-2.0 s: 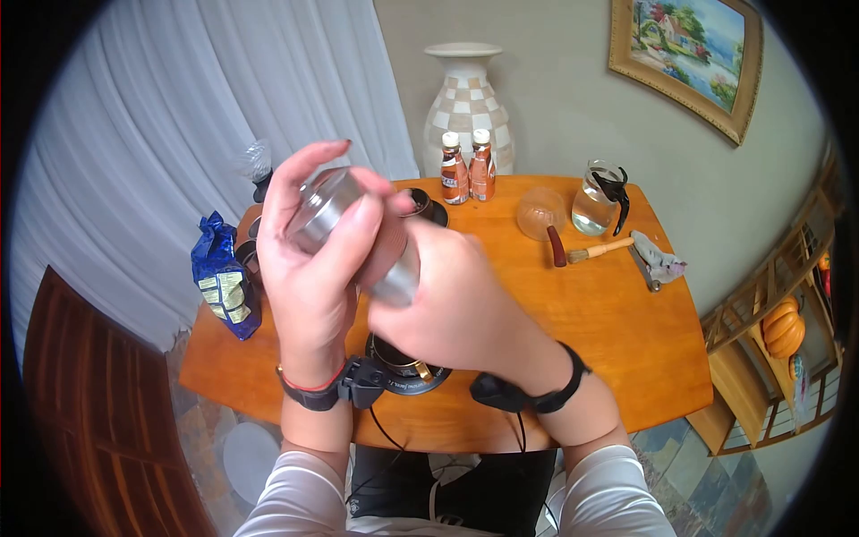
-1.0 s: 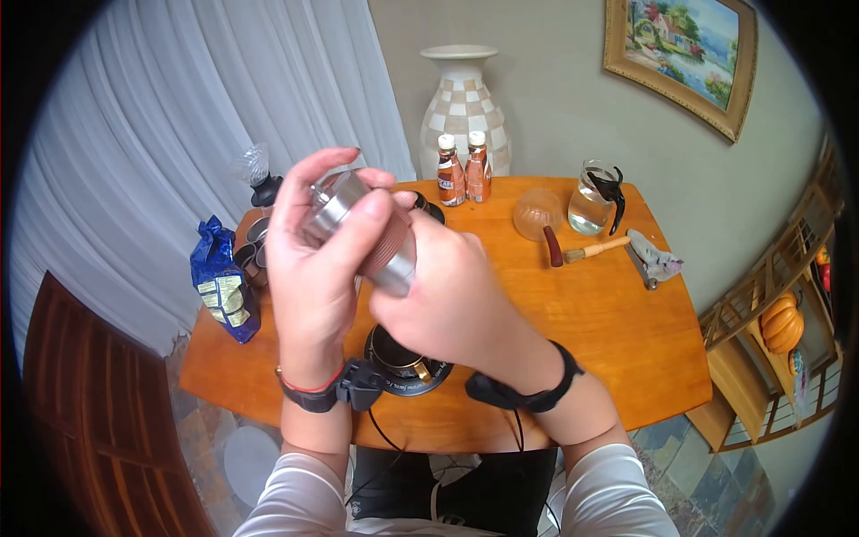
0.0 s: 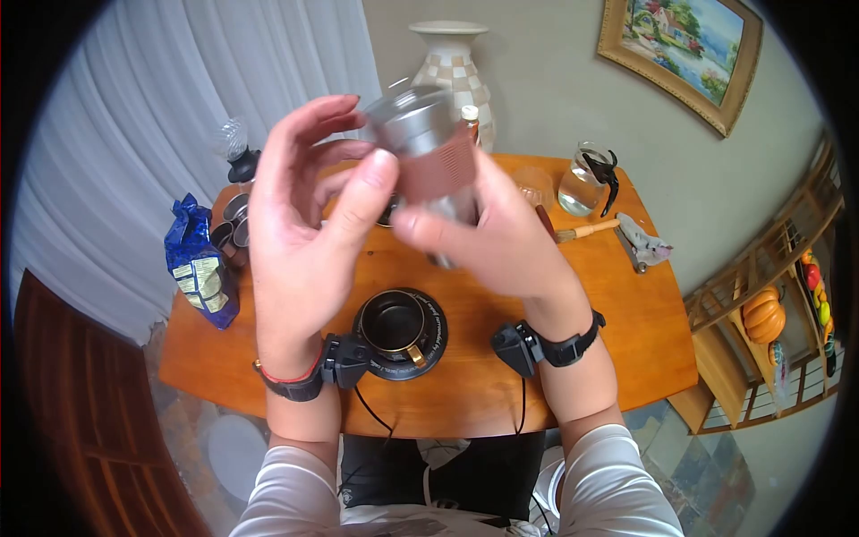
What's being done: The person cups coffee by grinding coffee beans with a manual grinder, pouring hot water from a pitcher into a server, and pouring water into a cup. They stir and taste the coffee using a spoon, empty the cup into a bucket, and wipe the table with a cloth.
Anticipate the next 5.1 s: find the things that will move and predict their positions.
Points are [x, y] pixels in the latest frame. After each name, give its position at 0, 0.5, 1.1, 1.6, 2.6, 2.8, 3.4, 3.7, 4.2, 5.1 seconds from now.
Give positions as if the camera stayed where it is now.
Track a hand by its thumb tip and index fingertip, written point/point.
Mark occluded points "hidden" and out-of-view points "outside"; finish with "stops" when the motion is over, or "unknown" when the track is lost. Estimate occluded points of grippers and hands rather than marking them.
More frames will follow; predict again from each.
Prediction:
steel manual coffee grinder with brown band: [429, 168] [547, 152] [629, 241] [633, 236] [641, 230] stops
glass water pitcher with black handle: [585, 180] [585, 180] [585, 180] [585, 180] [583, 179] [580, 176] [577, 172] [576, 164] [575, 174] [575, 183]
left hand: [387, 162]/[353, 105] [286, 161]/[287, 118] [208, 180]/[240, 163] [206, 169]/[236, 156] [197, 176]/[222, 171] [216, 173]/[244, 173] [238, 172]/[269, 168] [247, 176]/[269, 176] [252, 179]/[277, 176] [281, 175]/[301, 178]
right hand: [396, 229]/[401, 162] [520, 166]/[546, 150] [610, 248]/[625, 238] [615, 245]/[636, 235] [601, 163]/[618, 185] [600, 159]/[592, 180] [603, 155]/[597, 178] [601, 142]/[602, 164] [586, 149]/[586, 170] [576, 161]/[586, 183]

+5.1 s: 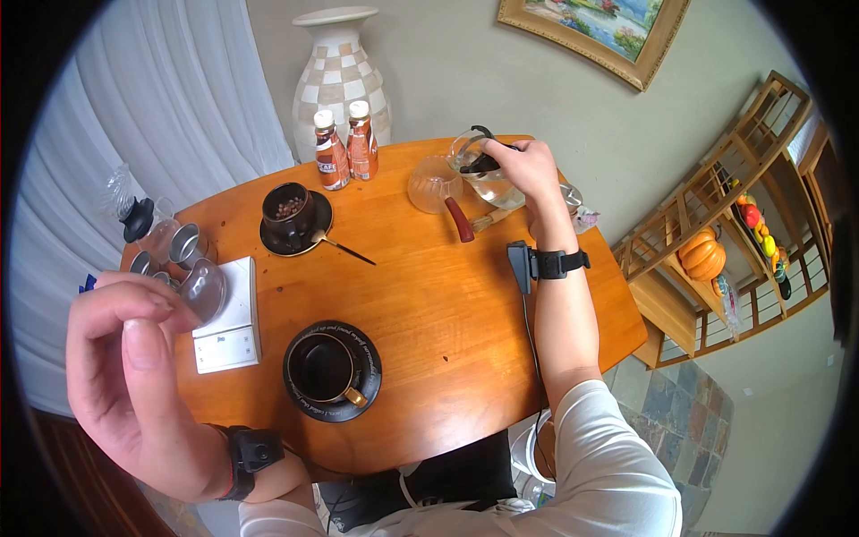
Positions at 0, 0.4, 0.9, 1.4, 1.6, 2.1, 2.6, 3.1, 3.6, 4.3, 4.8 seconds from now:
ribbed glass server with wooden handle: [435, 185] [435, 185] [435, 185] [435, 185] [435, 185] [435, 185] [435, 185] [431, 190] [406, 231] [383, 309] [441, 307]
left hand: [135, 316]/[158, 306] [135, 318]/[161, 304] [133, 319]/[158, 305] [127, 322]/[152, 303] [127, 324]/[152, 301] [107, 347]/[127, 322] [66, 409]/[79, 397] [225, 435]/[236, 448] [238, 432]/[249, 450] [244, 438]/[254, 453] [245, 438]/[255, 453]

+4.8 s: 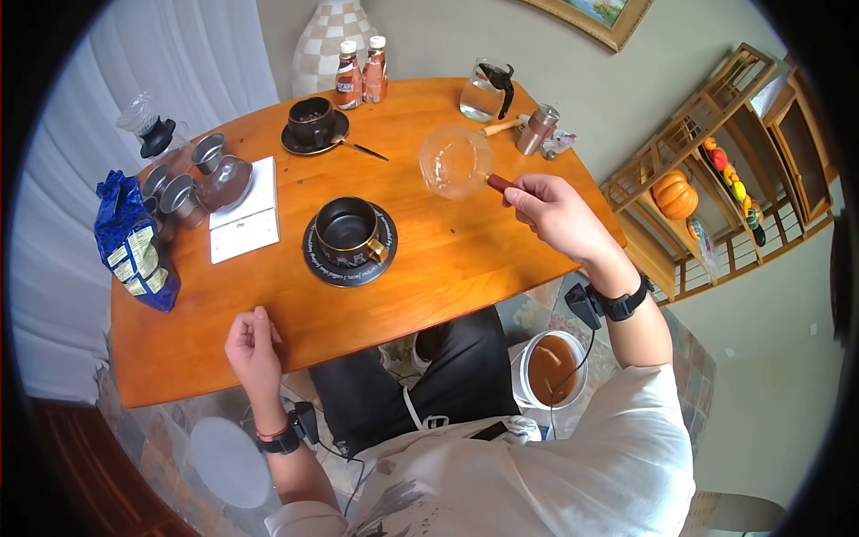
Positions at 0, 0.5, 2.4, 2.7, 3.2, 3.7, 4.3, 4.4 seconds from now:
ribbed glass server with wooden handle: [455, 162] [443, 190] [456, 204] [455, 191] [456, 191] [455, 180] [389, 179] [382, 174]
right hand: [508, 190]/[509, 211] [510, 221]/[504, 228] [525, 215]/[517, 242] [511, 219]/[506, 239] [516, 216]/[510, 240] [518, 199]/[513, 221] [455, 216]/[453, 214] [447, 214]/[447, 204]

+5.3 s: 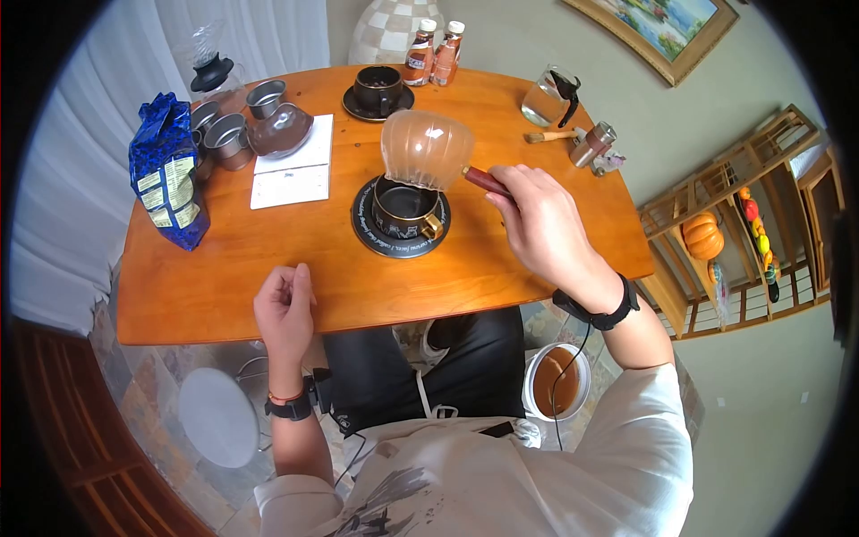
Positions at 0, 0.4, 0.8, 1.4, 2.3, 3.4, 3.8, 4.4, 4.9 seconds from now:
ribbed glass server with wooden handle: [425, 150] [415, 164] [438, 137] [496, 101] stops
black cup with gold rim and handle: [405, 205] [405, 205] [405, 205] [405, 205] [405, 205] [405, 205] [404, 198] [414, 193] [438, 237]
gold spoon with black handle: [419, 123] [419, 123] [419, 123] [419, 123] [419, 123] [534, 166] [617, 247] [505, 183] [469, 239]
right hand: [497, 197]/[498, 182] [490, 201]/[490, 184] [498, 178]/[493, 185] [519, 117]/[513, 129] [515, 114]/[522, 122] [539, 199]/[539, 215] [617, 268]/[608, 278] [557, 197]/[554, 195] [507, 234]/[508, 232]

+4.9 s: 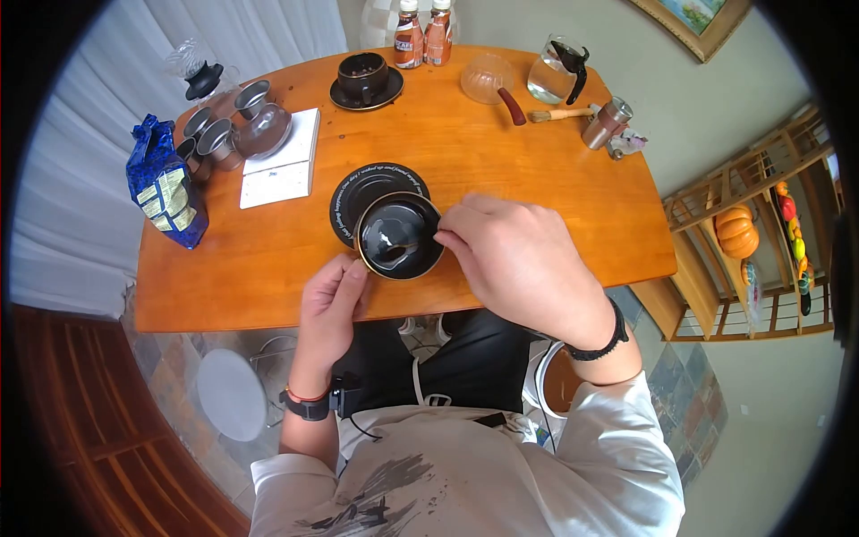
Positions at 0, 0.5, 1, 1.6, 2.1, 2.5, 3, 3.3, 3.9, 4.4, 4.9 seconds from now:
black cup with gold rim and handle: [400, 236] [414, 276] [417, 288] [412, 292] [401, 290] [397, 291] [383, 284] [340, 260] [297, 230] [313, 222] [350, 206]
gold spoon with black handle: [413, 244] [406, 267] [408, 274] [411, 283] [407, 286] [403, 281] [395, 283] [376, 264] [399, 133] [408, 103] [403, 110]
left hand: [358, 264]/[358, 291] [359, 288]/[371, 321] [369, 303]/[369, 335] [364, 309]/[364, 339] [353, 310]/[355, 337] [351, 312]/[349, 337] [336, 308]/[338, 331] [296, 294]/[308, 316] [272, 264]/[281, 290] [291, 256]/[299, 281] [333, 241]/[344, 262]
right hand: [457, 237]/[461, 234] [423, 256]/[413, 245] [428, 276]/[422, 269] [427, 269]/[423, 259] [426, 284]/[423, 278] [426, 280]/[421, 273] [430, 276]/[422, 270] [431, 267]/[415, 259] [436, 146]/[433, 157] [425, 115]/[424, 120] [422, 122]/[426, 120]

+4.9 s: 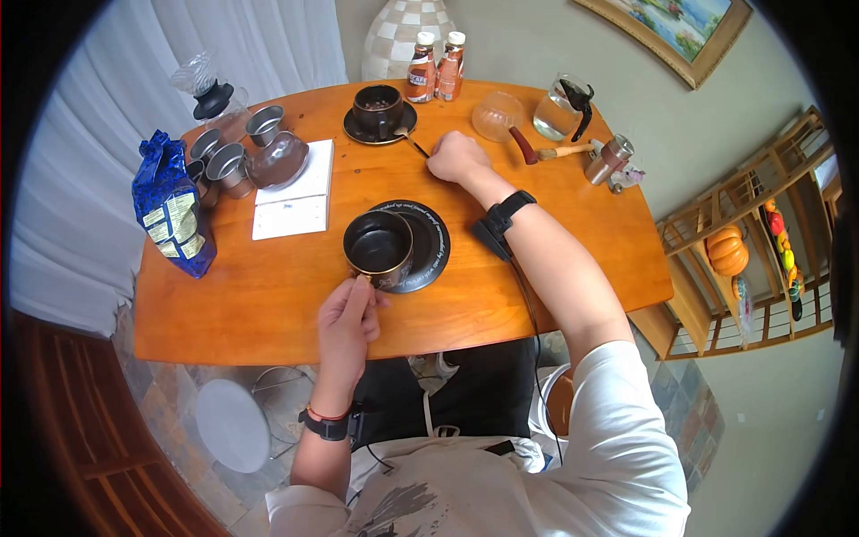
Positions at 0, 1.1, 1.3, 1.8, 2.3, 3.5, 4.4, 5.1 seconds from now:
black cup with gold rim and handle: [378, 246] [400, 235] [401, 237] [610, 342] [635, 415] [626, 424] [641, 411] [511, 259]
left hand: [360, 281]/[371, 301] [339, 281]/[348, 286] [327, 285]/[339, 294] [345, 295]/[350, 306] [338, 292]/[345, 301] [336, 295]/[342, 304] [345, 297]/[349, 309] [352, 301]/[355, 312]
right hand: [436, 159]/[439, 157] [391, 272]/[382, 288] [389, 267]/[376, 285] [605, 376]/[586, 376] [631, 423]/[619, 431] [612, 437]/[613, 441] [643, 430]/[632, 436] [545, 287]/[528, 310]

